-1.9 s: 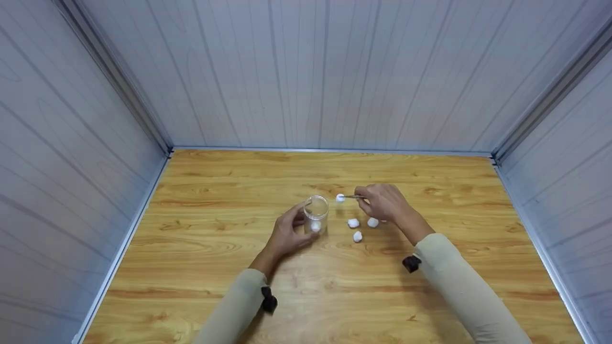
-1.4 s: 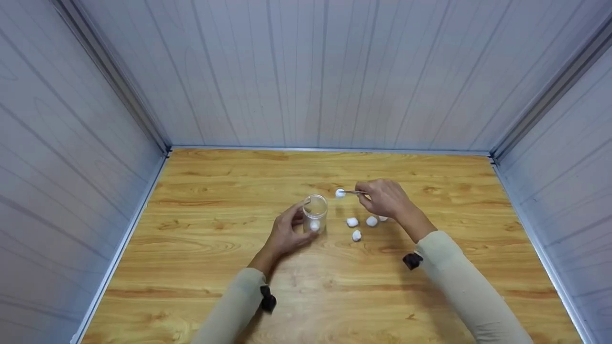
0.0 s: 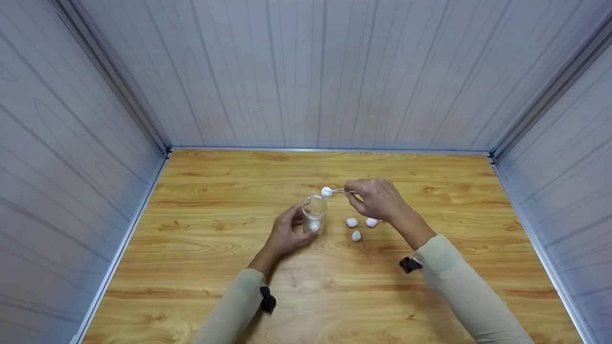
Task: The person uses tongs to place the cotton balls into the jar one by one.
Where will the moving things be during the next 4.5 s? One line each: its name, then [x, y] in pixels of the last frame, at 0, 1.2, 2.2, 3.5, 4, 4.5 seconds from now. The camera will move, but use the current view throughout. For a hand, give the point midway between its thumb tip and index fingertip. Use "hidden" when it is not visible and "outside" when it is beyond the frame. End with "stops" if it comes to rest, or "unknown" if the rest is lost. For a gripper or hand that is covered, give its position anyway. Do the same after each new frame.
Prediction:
metal tweezers: [343, 191] [334, 197] [335, 198] [358, 205] [367, 208] [368, 210]
white cotton ball: [327, 192] [314, 214] stops
right hand: [343, 192] [334, 197] [336, 200] [358, 206] [366, 209] [368, 212]

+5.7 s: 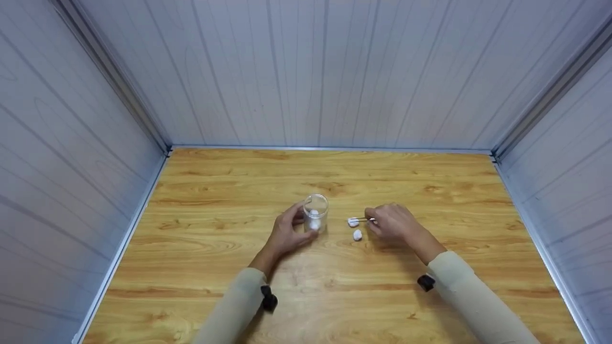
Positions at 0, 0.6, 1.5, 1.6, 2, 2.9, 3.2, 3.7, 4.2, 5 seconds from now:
metal tweezers: [365, 219] [365, 220] [365, 219] [365, 217] [365, 210] [366, 201] [365, 199] [361, 197] [350, 194] [333, 197]
white cotton ball: [353, 222] [353, 222] [353, 221] [353, 219] [352, 212] [353, 201] [351, 199] [345, 196] [336, 194] [317, 198]
right hand: [365, 220] [366, 222] [366, 220] [365, 218] [366, 211] [367, 201] [365, 200] [360, 197] [350, 195] [333, 199]

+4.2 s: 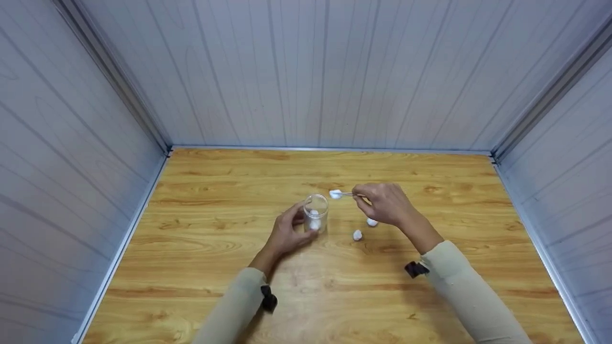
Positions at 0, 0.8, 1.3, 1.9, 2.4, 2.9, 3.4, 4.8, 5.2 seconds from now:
metal tweezers: [350, 194] [333, 197] [331, 200] [332, 201] [333, 200] [335, 198] [339, 200] [364, 207] [376, 207]
white cotton ball: [336, 194] [317, 198] [316, 200] [316, 202] [317, 215] [317, 215] [317, 215] hidden hidden
right hand: [350, 196] [333, 199] [332, 201] [334, 201] [336, 201] [337, 199] [342, 201] [365, 208] [374, 209]

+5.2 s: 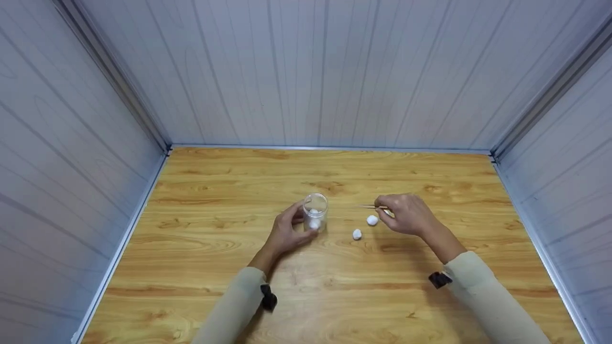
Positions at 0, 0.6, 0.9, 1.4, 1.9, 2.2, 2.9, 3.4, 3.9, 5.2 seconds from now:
metal tweezers: [375, 206] [374, 211] [373, 218] [371, 226] [371, 231] [372, 231] [372, 231] [372, 231] [372, 224] [375, 202]
white cotton ball: [357, 234] [357, 234] [357, 234] [357, 234] [357, 234] [357, 234] [359, 236] [358, 235] [359, 228] [359, 204]
right hand: [373, 208] [372, 213] [371, 218] [371, 226] [371, 231] [372, 232] [376, 233] [374, 232] [375, 225] [377, 204]

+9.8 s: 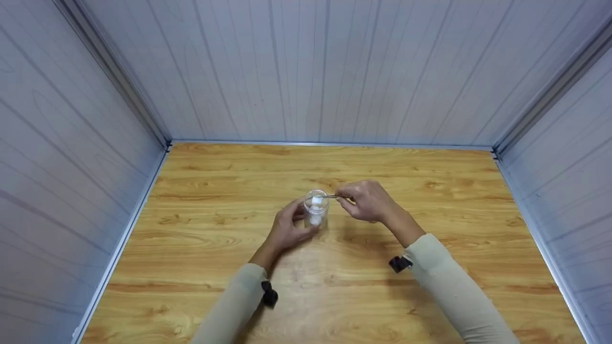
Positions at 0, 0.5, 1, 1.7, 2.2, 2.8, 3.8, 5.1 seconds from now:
metal tweezers: [332, 196] [333, 194] [336, 193] [352, 195] [369, 197] [382, 200] [389, 211] [388, 216]
right hand: [334, 198] [335, 195] [337, 195] [353, 197] [369, 200] [382, 203] [388, 213] [387, 219]

